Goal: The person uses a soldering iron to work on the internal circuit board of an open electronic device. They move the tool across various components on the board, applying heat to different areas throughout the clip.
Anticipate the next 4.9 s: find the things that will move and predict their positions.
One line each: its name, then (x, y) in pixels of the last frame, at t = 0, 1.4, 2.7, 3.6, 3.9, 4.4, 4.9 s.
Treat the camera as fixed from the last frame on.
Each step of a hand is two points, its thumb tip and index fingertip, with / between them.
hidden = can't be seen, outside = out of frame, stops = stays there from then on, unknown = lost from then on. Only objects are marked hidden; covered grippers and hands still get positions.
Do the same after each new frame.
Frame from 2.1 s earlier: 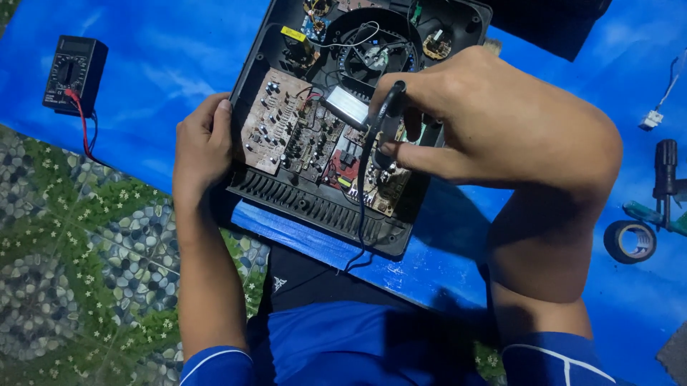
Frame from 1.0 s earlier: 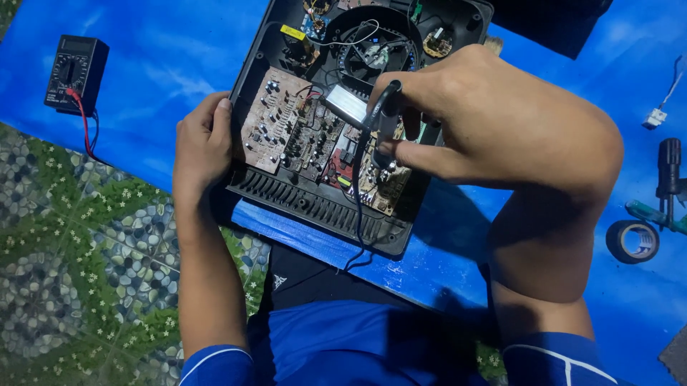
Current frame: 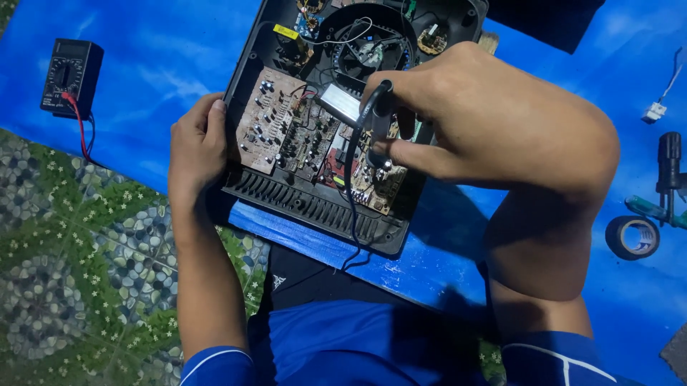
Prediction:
gray soldering iron with black cord: (381, 124) (382, 120) (381, 114) (390, 114) (392, 113) stops
left hand: (219, 107)/(226, 97) (217, 103)/(225, 95) (211, 101)/(221, 88) (211, 95)/(220, 82) stops
right hand: (403, 140)/(388, 114) (407, 145)/(382, 107) (405, 133)/(375, 99) (418, 139)/(386, 93) (416, 138)/(387, 99) stops

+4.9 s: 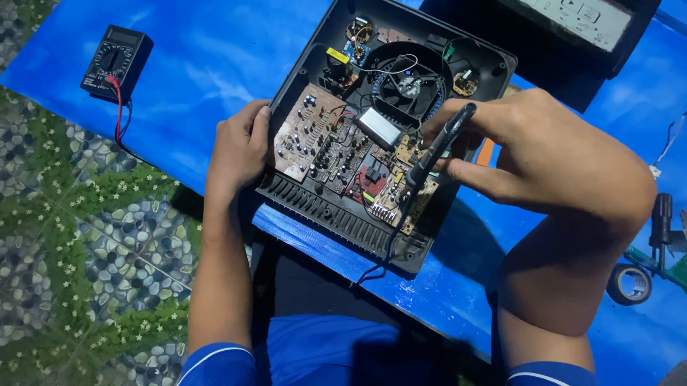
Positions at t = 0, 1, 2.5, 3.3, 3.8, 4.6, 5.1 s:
gray soldering iron with black cord: (439, 145) (443, 143) (443, 151) (449, 164) (446, 164) (453, 167) (453, 167)
left hand: (264, 112)/(271, 102) (262, 114)/(268, 102) (260, 114)/(268, 103) (261, 115)/(269, 106) (260, 117)/(269, 108) (260, 121)/(270, 115) (263, 124)/(271, 116)
right hand: (451, 169)/(435, 135) (458, 170)/(443, 136) (462, 179)/(437, 140) (444, 191)/(440, 156) (447, 192)/(430, 163) (435, 182)/(453, 161) (438, 180)/(450, 156)

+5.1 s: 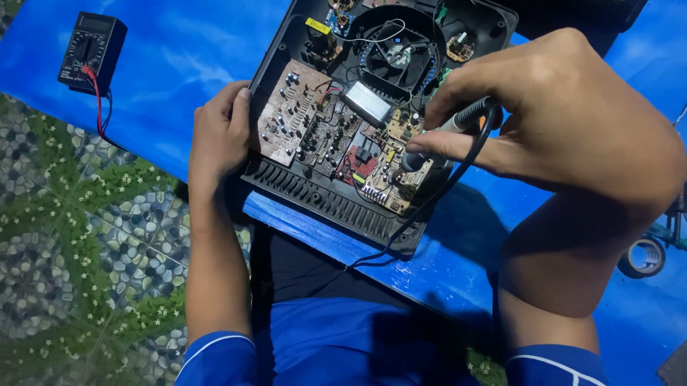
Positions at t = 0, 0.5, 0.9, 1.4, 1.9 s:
right hand: (432, 148)/(445, 119) (425, 149)/(442, 119) (424, 143)/(443, 117) (421, 143)/(443, 120) (443, 152)/(464, 126)

